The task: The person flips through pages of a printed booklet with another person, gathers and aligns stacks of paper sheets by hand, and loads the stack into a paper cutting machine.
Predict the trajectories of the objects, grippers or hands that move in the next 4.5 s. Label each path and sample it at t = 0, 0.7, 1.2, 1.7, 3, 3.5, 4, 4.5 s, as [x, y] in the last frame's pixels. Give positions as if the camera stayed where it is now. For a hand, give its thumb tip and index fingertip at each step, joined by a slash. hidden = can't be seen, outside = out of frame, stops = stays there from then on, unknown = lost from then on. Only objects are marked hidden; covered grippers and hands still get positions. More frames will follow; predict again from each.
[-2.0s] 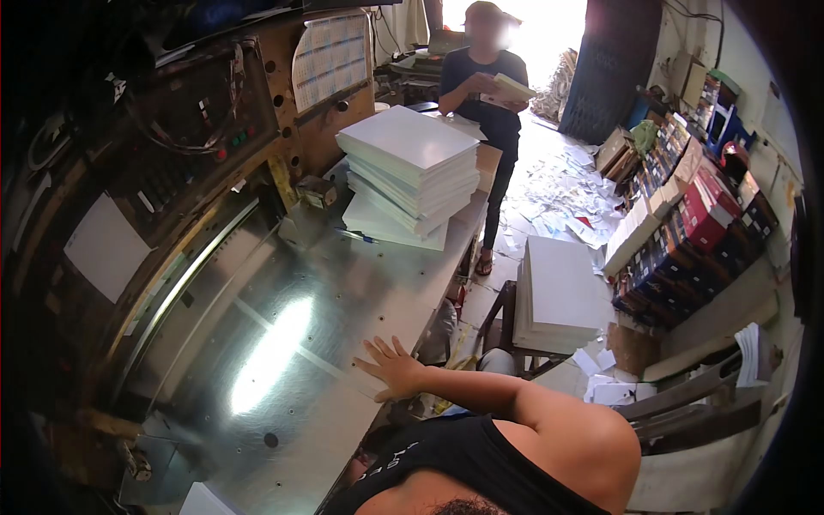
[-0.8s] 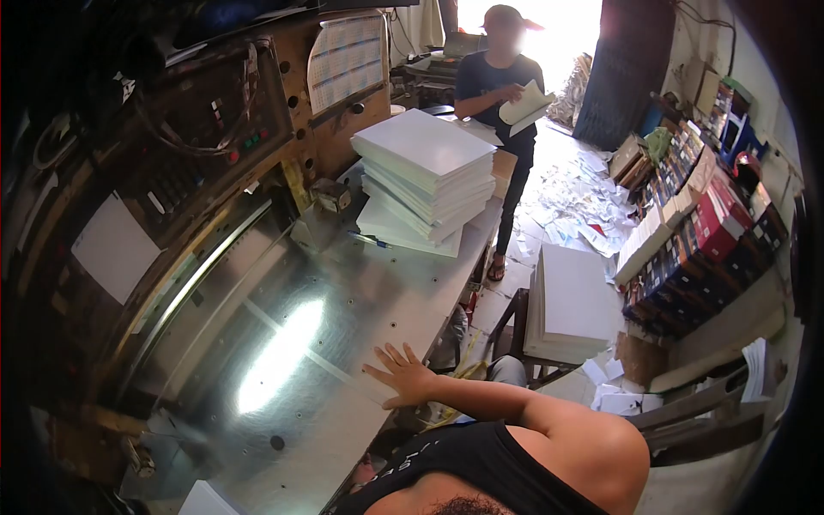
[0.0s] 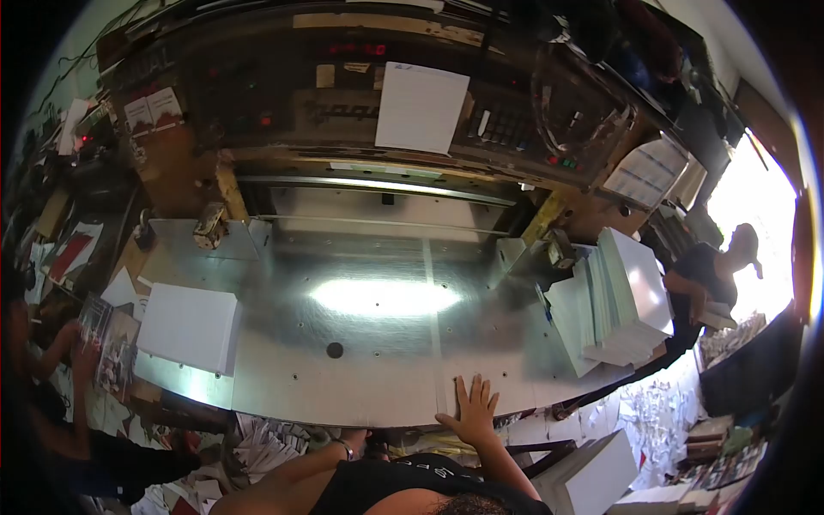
left hand: [367, 418]/[370, 425] [369, 420]/[374, 429] [372, 425]/[372, 432] [372, 427]/[371, 432] [383, 421]/[394, 429] [394, 415]/[407, 416] [391, 411]/[403, 414] [399, 413]/[411, 413]

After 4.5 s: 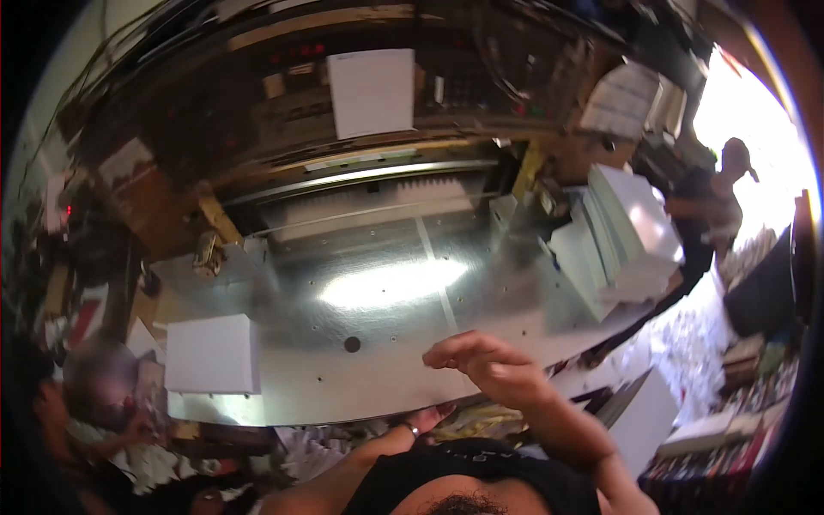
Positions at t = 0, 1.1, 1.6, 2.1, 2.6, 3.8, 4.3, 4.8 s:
left hand: [430, 393]/[441, 391] [441, 395]/[451, 393] [444, 397]/[452, 395] [439, 398]/[446, 396] [429, 402]/[433, 400] [436, 408]/[438, 405] [447, 410]/[449, 404] [408, 411]/[418, 413]
right hand: [497, 369]/[440, 349] [456, 418]/[463, 362] stops

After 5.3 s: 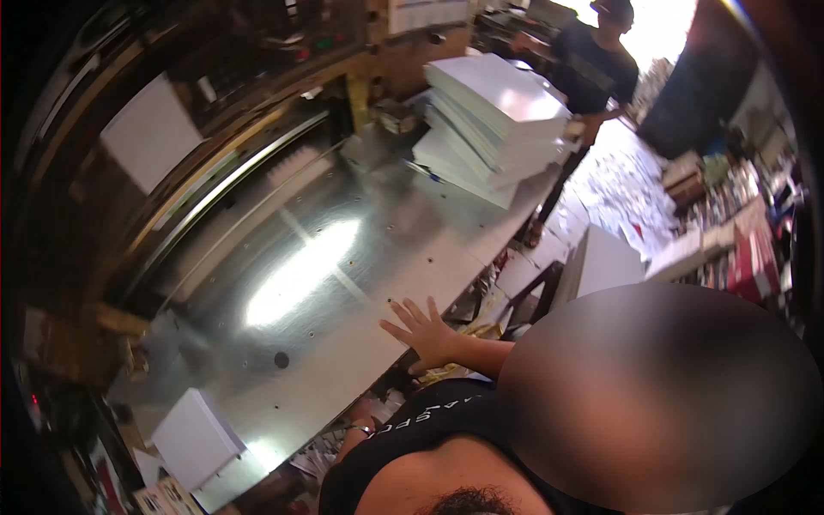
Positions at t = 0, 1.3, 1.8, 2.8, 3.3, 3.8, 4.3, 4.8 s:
left hand: [362, 385]/[366, 383] [467, 350]/[462, 340] [521, 308]/[516, 302] [578, 296]/[565, 291] [582, 300]/[571, 293] [583, 297]/[570, 287] [575, 291]/[568, 289] [603, 288]/[580, 278]
right hand: [414, 372]/[384, 321] [492, 357]/[494, 328] [570, 330]/[578, 313] [618, 335]/[628, 331] [621, 336]/[627, 332] [626, 317]/[628, 314] [617, 322]/[621, 320] [620, 325]/[622, 321]

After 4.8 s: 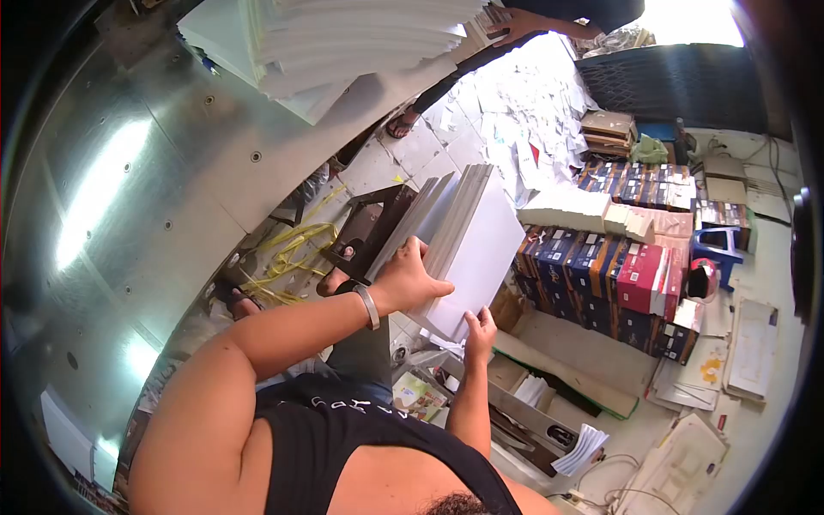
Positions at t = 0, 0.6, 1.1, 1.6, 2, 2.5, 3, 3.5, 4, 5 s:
thick stack of white paper sheets: [471, 251] [462, 252] [453, 249] [459, 253] [452, 272] [120, 355] [61, 344] [62, 346] [65, 334] [83, 362]
left hand: [448, 287]/[419, 252] [433, 283]/[403, 251] [429, 259]/[404, 241] [444, 237]/[423, 218] [407, 281]/[398, 242] [104, 385]/[64, 330] [50, 377]/[35, 318] [37, 356]/[40, 307] [52, 338]/[42, 308] [43, 334]/[53, 323]
right hand: [467, 313]/[472, 303] [465, 311]/[473, 300] [460, 310]/[472, 300] [459, 311]/[477, 294] [467, 295]/[471, 281] [245, 333]/[247, 306] [127, 334]/[117, 291] [124, 333]/[122, 292] [145, 319]/[137, 299] [196, 369]/[198, 351]

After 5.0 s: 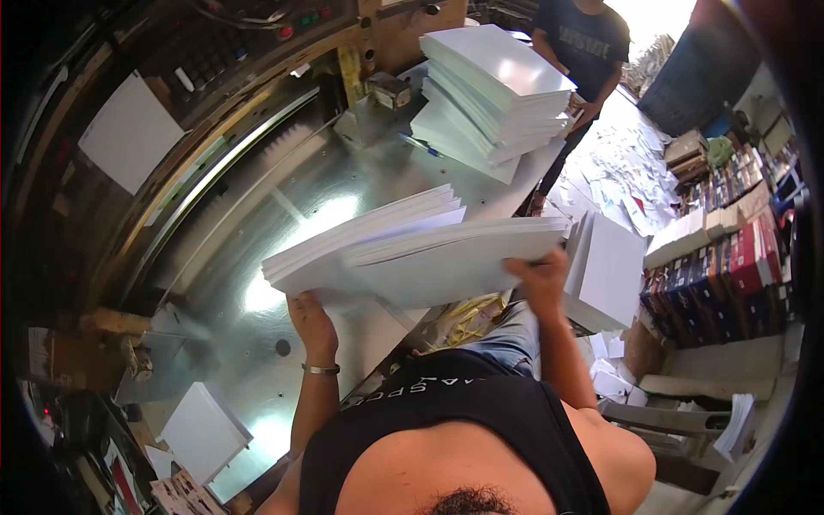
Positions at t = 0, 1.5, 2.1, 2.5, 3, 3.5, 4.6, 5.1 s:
thick stack of white paper sheets: [415, 257] [382, 259] [364, 258] [354, 269] [388, 292] [396, 290] [390, 289] [388, 291]
left hand: [297, 288]/[307, 288] [310, 294]/[309, 269] [301, 293]/[270, 216] [284, 313]/[256, 272] [362, 335]/[353, 322] [369, 339]/[352, 319] [364, 333]/[349, 321] [365, 333]/[347, 317]
right hand: [503, 262]/[508, 248] [424, 271]/[431, 245] [420, 269]/[422, 241] [417, 269]/[420, 243] [403, 298]/[380, 263] [412, 285]/[379, 267] [404, 279]/[375, 267] [400, 281]/[373, 265]

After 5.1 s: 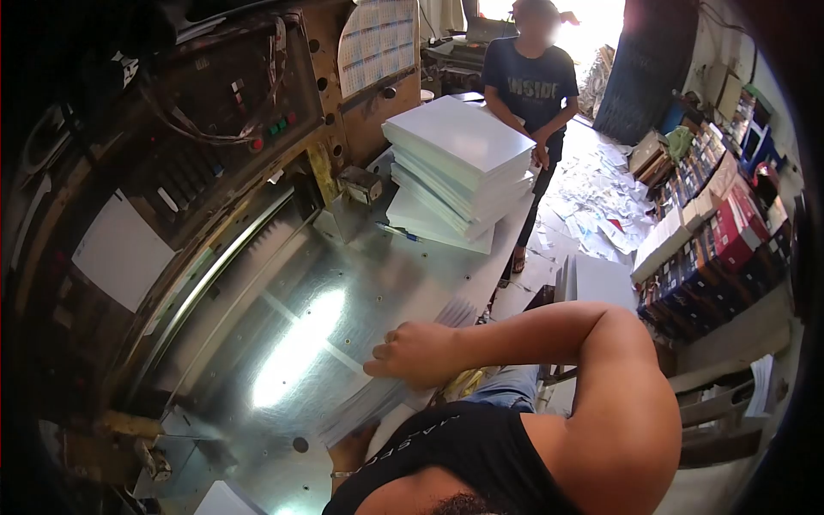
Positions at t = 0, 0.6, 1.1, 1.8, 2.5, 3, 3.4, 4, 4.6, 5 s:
thick stack of white paper sheets: [394, 382] [388, 381] [384, 381] [388, 372] [432, 347] [445, 358] [458, 361] [467, 346] [449, 360] [447, 362]
left hand: [378, 421]/[359, 409] [381, 425]/[358, 407] [379, 425]/[359, 412] [374, 422]/[354, 408] [382, 312]/[374, 273] [395, 275]/[375, 259] [348, 416]/[334, 409] [353, 412]/[341, 407] [395, 341]/[384, 327] [393, 342]/[388, 326]
right hand: [405, 375]/[377, 364] [408, 373]/[381, 362] [407, 371]/[380, 361] [412, 378]/[378, 365] [460, 353]/[450, 326] [475, 356]/[473, 349] [490, 345]/[483, 346] [498, 333]/[488, 342] [490, 336]/[482, 341] [485, 339]/[476, 346]

